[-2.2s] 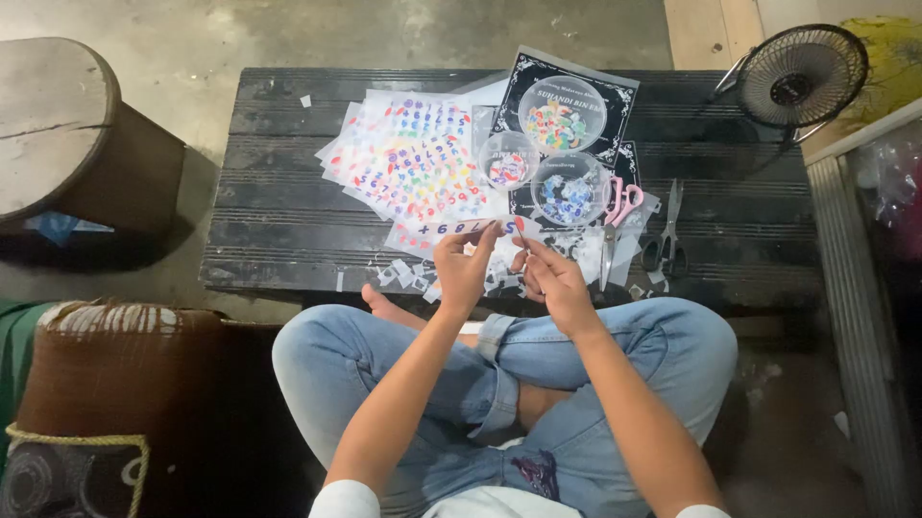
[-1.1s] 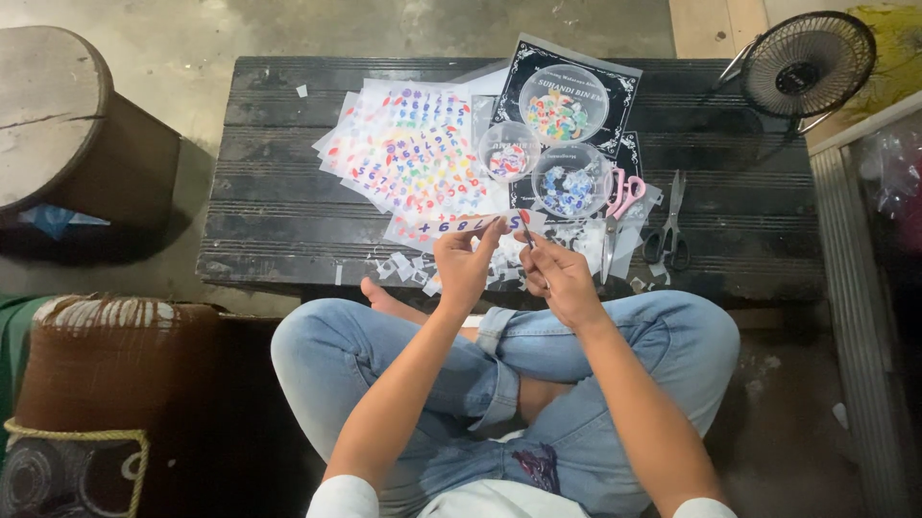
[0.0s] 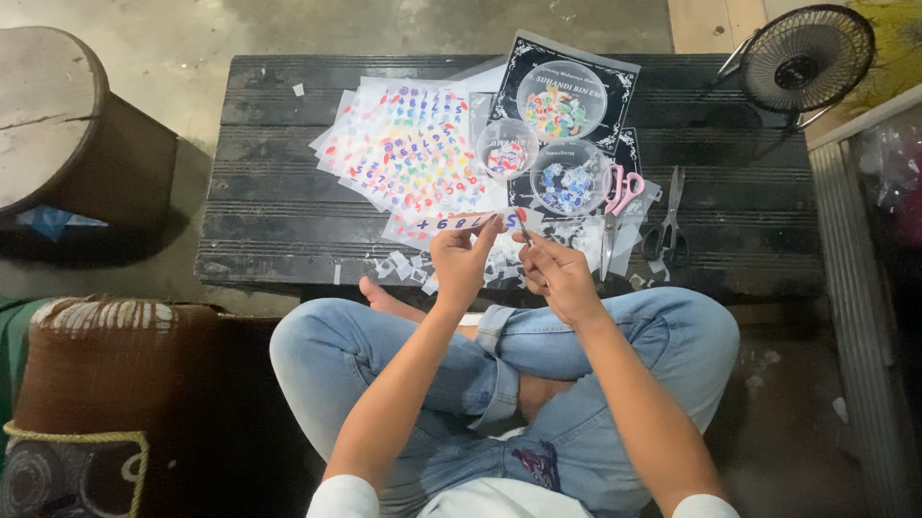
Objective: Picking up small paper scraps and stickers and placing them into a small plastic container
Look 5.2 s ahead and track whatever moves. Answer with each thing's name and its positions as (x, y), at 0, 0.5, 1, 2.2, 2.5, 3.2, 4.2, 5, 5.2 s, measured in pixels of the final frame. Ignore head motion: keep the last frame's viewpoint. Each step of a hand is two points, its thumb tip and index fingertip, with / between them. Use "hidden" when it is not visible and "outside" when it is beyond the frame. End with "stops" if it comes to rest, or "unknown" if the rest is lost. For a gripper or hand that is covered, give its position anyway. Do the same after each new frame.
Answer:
strip of purple number stickers: (465, 222) (473, 226) (478, 222) (473, 221) hidden (486, 240) (489, 243) (496, 240) (496, 240)
small thread snips with dark blades: (529, 242) (532, 241) (533, 242) (570, 233) (584, 233) (626, 222) (617, 219) (619, 227) (605, 240)
small red sticker piece: (521, 213) (526, 218) (528, 220) (537, 227) (548, 230) (594, 214) (586, 215) (587, 218) (567, 226)
left hand: (497, 222)/(498, 227) (502, 232)/(501, 239) (508, 225)/(506, 227) (514, 226)/(506, 230) (525, 238)/(513, 242) (494, 221)/(490, 224) (492, 283)/(472, 265) (509, 260)/(511, 244) (536, 236)/(536, 222)
right hand: (532, 250)/(518, 233) (533, 247)/(520, 262) (535, 243)/(522, 253) (542, 241)/(539, 218) (552, 234)/(550, 232) (595, 214)/(596, 227) (591, 218)/(591, 225) (589, 226)/(588, 228) (573, 235)/(572, 242)

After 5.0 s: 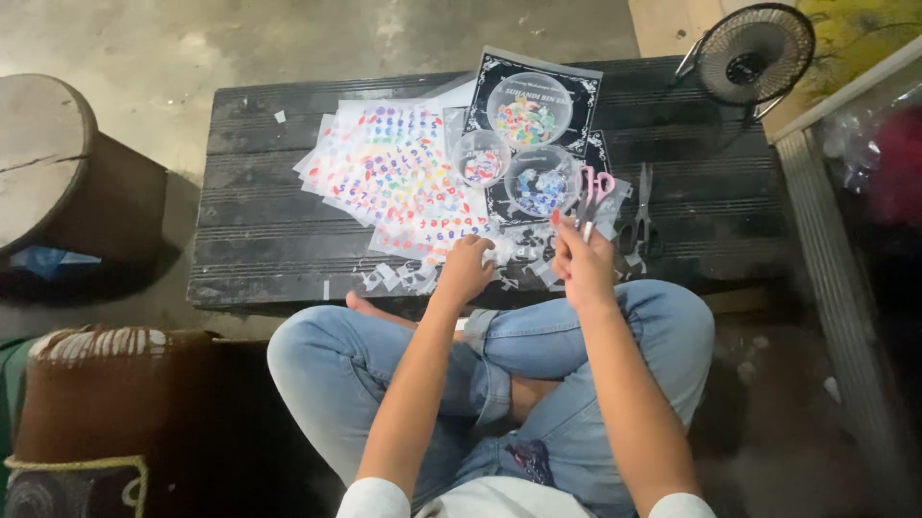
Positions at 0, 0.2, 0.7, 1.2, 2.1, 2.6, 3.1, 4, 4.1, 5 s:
small thread snips with dark blades: (586, 222) (573, 235) (582, 233) (535, 206) (511, 233) stops
small red sticker piece: (556, 216) (536, 224) (539, 234) (515, 221) (487, 219) stops
left hand: (491, 263)/(492, 248) (510, 236)/(509, 224) (537, 233)/(543, 232) (509, 223)/(510, 219) (481, 219)/(481, 220) (492, 223)/(490, 222) stops
right hand: (558, 223)/(558, 225) (543, 232)/(543, 239) (550, 237)/(548, 242) (521, 214)/(522, 218) (515, 235)/(501, 235) (513, 236)/(500, 242) (516, 229)/(504, 238) (510, 231)/(506, 254) (509, 227)/(507, 253) (506, 223)/(507, 253)

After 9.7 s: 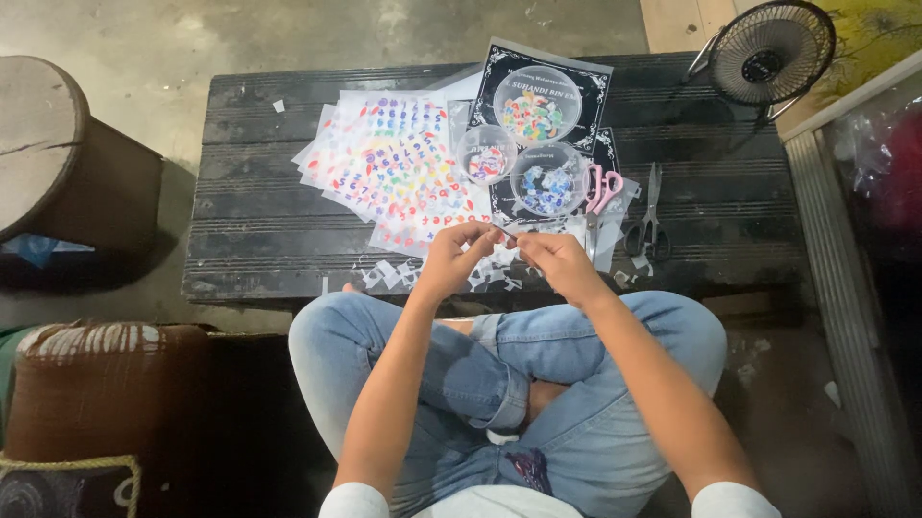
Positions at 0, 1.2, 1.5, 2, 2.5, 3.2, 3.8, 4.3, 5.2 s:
right hand: (524, 239)/(511, 248) (525, 236)/(524, 261) (523, 242)/(506, 240) (521, 238)/(505, 244) (522, 242)/(505, 237) (526, 244)/(508, 234) (524, 243)/(508, 236) (524, 241)/(507, 235) (529, 221)/(530, 256)

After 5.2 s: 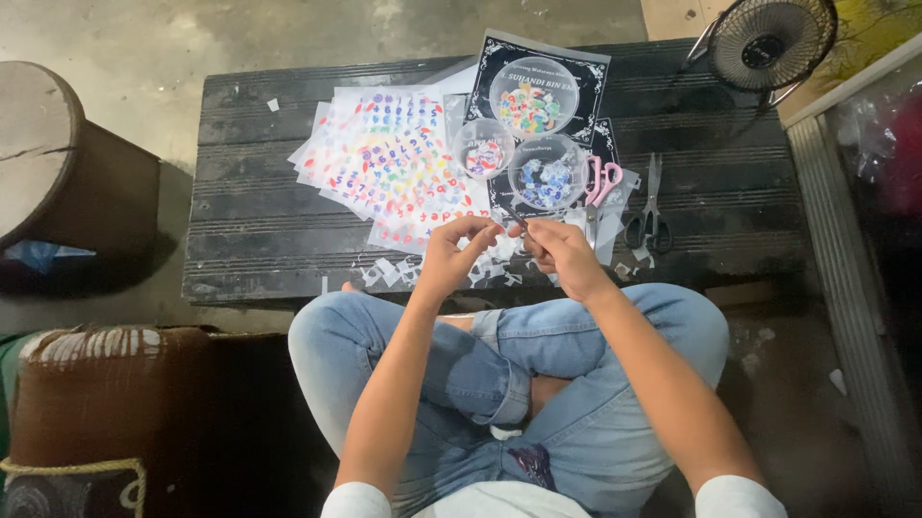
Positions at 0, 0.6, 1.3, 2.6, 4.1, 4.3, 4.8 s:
small thread snips with dark blades: (523, 226) (541, 218) (536, 221) (516, 234) stops
small red sticker piece: (501, 229) (520, 234) (521, 238) (509, 228) stops
left hand: (498, 230)/(500, 231) (518, 245)/(518, 240) (518, 249)/(519, 247) (514, 235)/(510, 238) (512, 235)/(511, 237) (511, 234)/(513, 237) (505, 233)/(507, 236)
right hand: (527, 217)/(529, 251) (526, 228)/(527, 234) (525, 233)/(527, 239) (522, 240)/(504, 225) (523, 240)/(504, 229) stops

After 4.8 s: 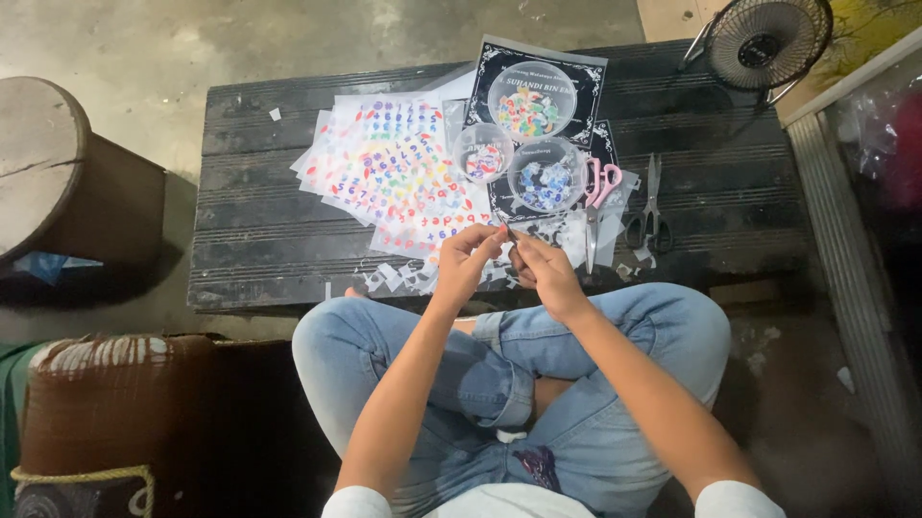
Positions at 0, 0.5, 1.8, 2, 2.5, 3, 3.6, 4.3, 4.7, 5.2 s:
right hand: (522, 244)/(503, 235) (521, 243)/(502, 234) (521, 236)/(513, 264) (522, 236)/(513, 264) (520, 236)/(505, 260) (520, 236)/(516, 266) (522, 236)/(517, 265) (521, 240)/(499, 252) stops

